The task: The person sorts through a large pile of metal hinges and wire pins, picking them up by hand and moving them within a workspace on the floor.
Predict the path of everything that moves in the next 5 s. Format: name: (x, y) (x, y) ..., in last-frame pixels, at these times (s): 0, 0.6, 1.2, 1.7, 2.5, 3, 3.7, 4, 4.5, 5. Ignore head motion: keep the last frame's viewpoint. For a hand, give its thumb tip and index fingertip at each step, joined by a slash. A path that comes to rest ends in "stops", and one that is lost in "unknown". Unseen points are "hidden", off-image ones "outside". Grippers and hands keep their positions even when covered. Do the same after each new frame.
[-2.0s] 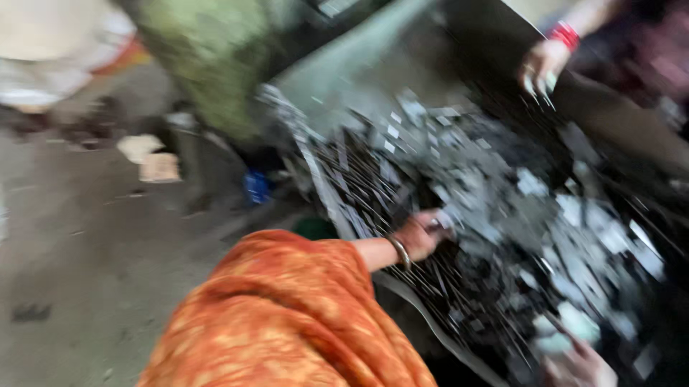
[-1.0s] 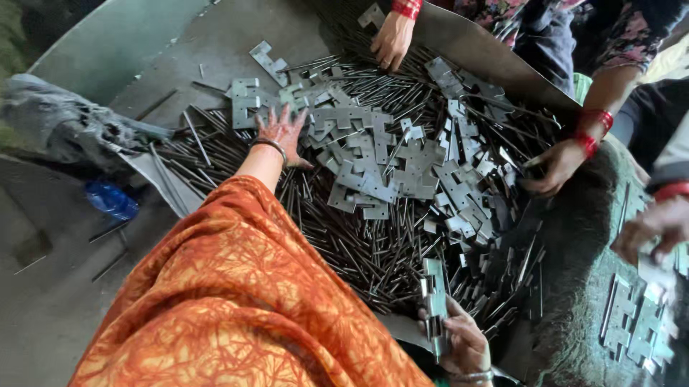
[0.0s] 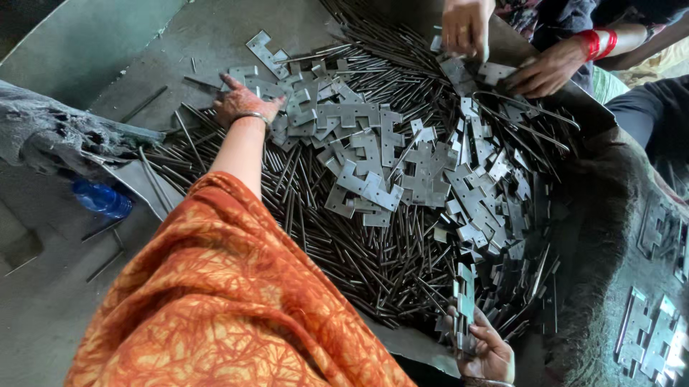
steel hinge leaf: (461, 306) (470, 312) (471, 302) (608, 324) (617, 322) (617, 322) (617, 322) (617, 322) (617, 322) hidden
steel hinge leaf: (466, 303) (476, 308) (476, 303) (615, 328) (628, 332) (628, 332) (628, 332) (628, 332) (628, 332) hidden
steel hinge leaf: (239, 84) (265, 60) (392, 103) (480, 321) (465, 286) (378, 207) (359, 236) (357, 221) (377, 213) (429, 285)
steel hinge leaf: hidden hidden hidden hidden hidden hidden (471, 322) (473, 313) (526, 327) (441, 292)
left hand: (282, 99)/(214, 75) (283, 85)/(234, 68) (317, 120)/(310, 104) (398, 291)/(408, 287) (404, 276)/(409, 263) (335, 153)/(349, 159) (345, 236)/(348, 235) (340, 226)/(350, 228) (349, 197)/(354, 197) (401, 253)/(416, 266)
right hand: (476, 329)/(463, 300) (485, 331)/(474, 303) (481, 331)/(472, 301) (591, 331)/(620, 318) (458, 278)/(466, 256) (456, 248)/(453, 236) (458, 322)/(462, 304) (463, 319)/(473, 298) (526, 318)/(529, 309) (418, 300)/(438, 262)

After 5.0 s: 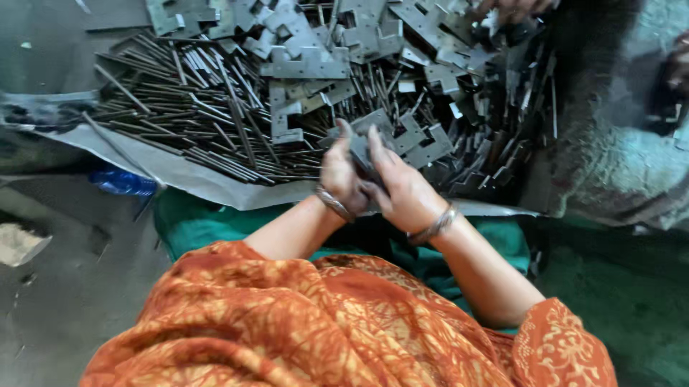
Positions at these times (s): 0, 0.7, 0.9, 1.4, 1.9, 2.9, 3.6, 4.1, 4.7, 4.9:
steel hinge leaf: (357, 156) (672, 81) (628, 71) (628, 71) (628, 71) hidden hidden hidden hidden hidden
steel hinge leaf: (366, 159) (681, 83) (640, 73) (640, 73) (640, 73) hidden hidden hidden hidden hidden
steel hinge leaf: (283, 116) (283, 116) (293, 109) (203, 91) (247, 129) (394, 116) (624, 72) stops
steel hinge leaf: hidden hidden hidden (446, 42) (443, 135) (408, 134) (635, 76) stops
steel hinge leaf: (343, 133) (343, 133) (343, 133) (343, 133) (343, 133) hidden (360, 131) (164, 53) (291, 129) (281, 88)
steel hinge leaf: hidden hidden hidden hidden hidden hidden hidden (480, 68) (467, 98) (447, 117)
left hand: (351, 127)/(375, 133) (288, 139)/(286, 123) (304, 139)/(293, 133) (222, 82)/(228, 69) (264, 129)/(268, 126) (358, 138)/(366, 121) (339, 142)/(345, 131) (213, 90)/(191, 43) (293, 132)/(301, 126) (296, 108)/(293, 99)
right hand: (383, 169)/(386, 118) (643, 98)/(675, 53) (488, 95)/(489, 60) (438, 72)/(434, 67) (466, 135)/(477, 98) (424, 157)/(426, 118) (561, 97)/(591, 66) (485, 65)/(497, 60) (506, 134)/(507, 113) (456, 165)/(460, 137)

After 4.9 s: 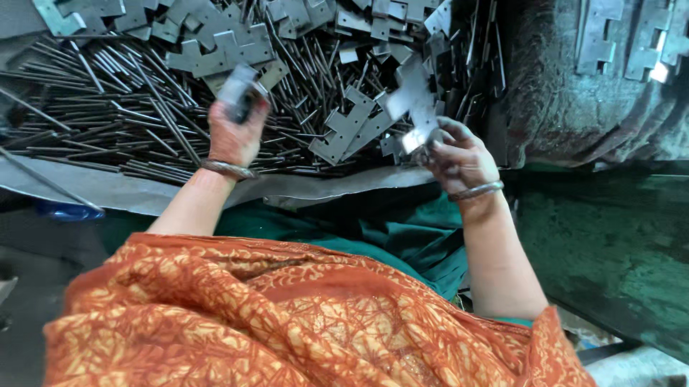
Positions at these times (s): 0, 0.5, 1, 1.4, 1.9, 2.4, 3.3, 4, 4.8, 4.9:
steel hinge leaf: (239, 91) (299, 157) (424, 119) (675, 59) (614, 30) (614, 30) (614, 30) hidden hidden hidden
steel hinge leaf: (417, 104) (315, 158) (434, 111) (685, 61) (624, 32) (624, 32) (624, 32) hidden hidden hidden
steel hinge leaf: (236, 89) (236, 89) (236, 89) (241, 111) (259, 131) (167, 100) (262, 119) (493, 96) (606, 16) (606, 16)
steel hinge leaf: hidden hidden hidden hidden hidden (435, 111) (405, 115) (511, 94) (617, 19) (617, 19)
steel hinge leaf: (342, 126) (342, 126) (342, 126) (342, 126) (342, 126) (342, 126) (342, 126) (361, 115) (278, 87) (253, 108)
left hand: (261, 109)/(257, 99) (271, 120)/(320, 122) (346, 151)/(335, 110) (256, 145)/(247, 122) (255, 147)/(234, 110) (187, 113)/(188, 77) (259, 99)/(269, 85) (341, 155)/(353, 117) (264, 70)/(268, 68) (208, 76)/(222, 71)
right hand: (436, 148)/(437, 117) (325, 128)/(294, 111) (453, 138)/(436, 103) (635, 53)/(668, 15) (453, 116)/(452, 105) (450, 108)/(441, 106) (406, 122)/(409, 78) (504, 117)/(507, 83) (428, 75)/(450, 48) (412, 77)/(439, 52)

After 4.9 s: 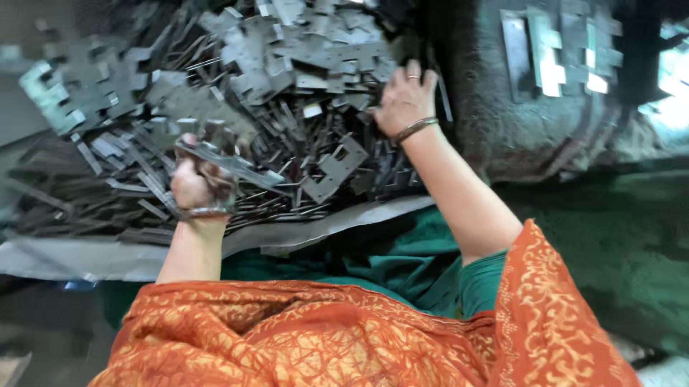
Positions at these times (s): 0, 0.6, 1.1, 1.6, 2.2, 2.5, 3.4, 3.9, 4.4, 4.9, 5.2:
steel hinge leaf: (228, 163) (255, 174) (201, 146) (294, 182) (429, 109) (548, 35) (529, 42) hidden hidden hidden hidden
steel hinge leaf: hidden (369, 144) (376, 153) (298, 179) (442, 106) (556, 38) (538, 42) hidden hidden hidden hidden
steel hinge leaf: (193, 121) (193, 121) (193, 121) (193, 121) (199, 119) (235, 153) (236, 188) (212, 177) (243, 185) (262, 180) (302, 171)
steel hinge leaf: hidden hidden hidden hidden hidden hidden hidden (391, 83) (436, 106) (417, 96) (307, 164)
left hand: (182, 143)/(195, 137) (261, 171)/(267, 163) (228, 151)/(234, 145) (288, 161)/(310, 157) (237, 132)/(215, 121) (230, 155)/(234, 150) (230, 197)/(238, 182) (215, 150)/(215, 145) (264, 167)/(267, 156) (269, 159)/(286, 142) (267, 141)/(310, 133)
right hand: (377, 112)/(399, 87) (395, 123)/(392, 106) (380, 136)/(378, 110) (321, 206)/(300, 167) (448, 132)/(458, 95) (529, 78)/(554, 31) (381, 97)/(378, 75) (397, 106)/(394, 93) (470, 97)/(481, 85) (448, 124)/(447, 112) (334, 199)/(336, 185)

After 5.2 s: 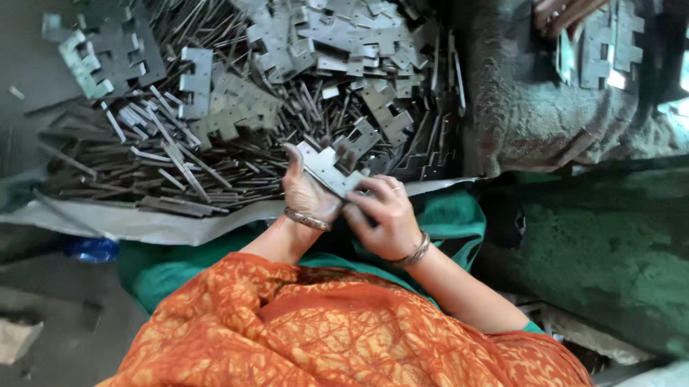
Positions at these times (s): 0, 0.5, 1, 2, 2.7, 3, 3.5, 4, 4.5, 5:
steel hinge leaf: (323, 175) (507, 84) (529, 49) (529, 49) (529, 49) hidden hidden hidden hidden hidden
steel hinge leaf: (332, 169) (521, 83) (539, 48) (539, 48) (539, 48) hidden hidden hidden hidden hidden
steel hinge leaf: (358, 140) (358, 140) (358, 140) (280, 145) (327, 146) (314, 122) (313, 170) (592, 28) (513, 58) (513, 58)
steel hinge leaf: hidden hidden hidden (405, 107) (383, 165) (372, 176) (312, 172) (600, 28) (529, 57) (529, 57)
steel hinge leaf: hidden (188, 162) (188, 162) (188, 162) (188, 162) (188, 162) (188, 162) (188, 162) (272, 160) (140, 139)
left hand: (285, 145)/(327, 137) (364, 188)/(367, 167) (338, 180)/(332, 141) (268, 139)/(261, 132) (337, 140)/(351, 111) (331, 142)/(334, 124) (344, 167)/(346, 148) (215, 175)/(169, 158) (283, 168)/(269, 147) (184, 142)/(186, 132)
right hand: (352, 204)/(355, 190) (521, 117)/(527, 115) (449, 117)/(455, 101) (452, 106)/(468, 80) (422, 157)/(428, 130) (417, 157)/(421, 121) (356, 179)/(345, 146) (576, 65)/(596, 13) (400, 97)/(403, 96) (399, 62)/(410, 51)

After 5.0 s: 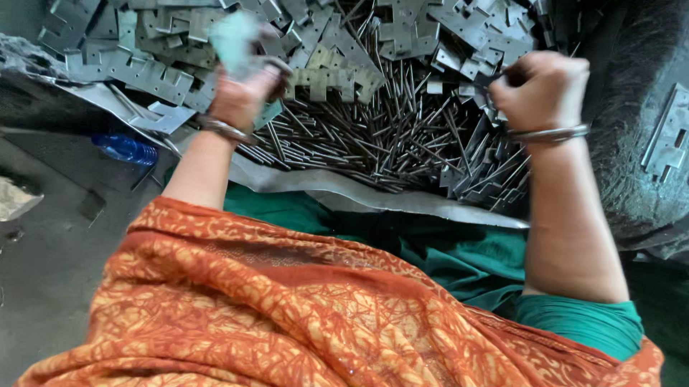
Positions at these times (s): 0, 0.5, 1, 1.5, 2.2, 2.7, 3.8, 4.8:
steel hinge leaf: (245, 62) (323, 134) (372, 174) (387, 131) (652, 143) stops
steel hinge leaf: (504, 86) (420, 175) (425, 213) (397, 133) (666, 148) stops
steel hinge leaf: (323, 84) (323, 84) (323, 84) (342, 88) (358, 91) (368, 146) (364, 108) (688, 158)
steel hinge leaf: hidden hidden hidden hidden hidden (447, 183) (490, 162) (553, 158)
left hand: (268, 81)/(274, 72) (307, 131)/(317, 121) (378, 153)/(403, 163) (378, 135)/(392, 132) (328, 91)/(336, 64) (356, 155)/(360, 133) (365, 129)/(371, 123) (392, 126)/(389, 84)
right hand: (498, 87)/(513, 81) (452, 174)/(448, 157) (443, 187)/(435, 177) (428, 163)/(425, 128) (511, 159)/(510, 143) (451, 191)/(441, 178) (516, 158)/(512, 149) (558, 199)/(566, 158)

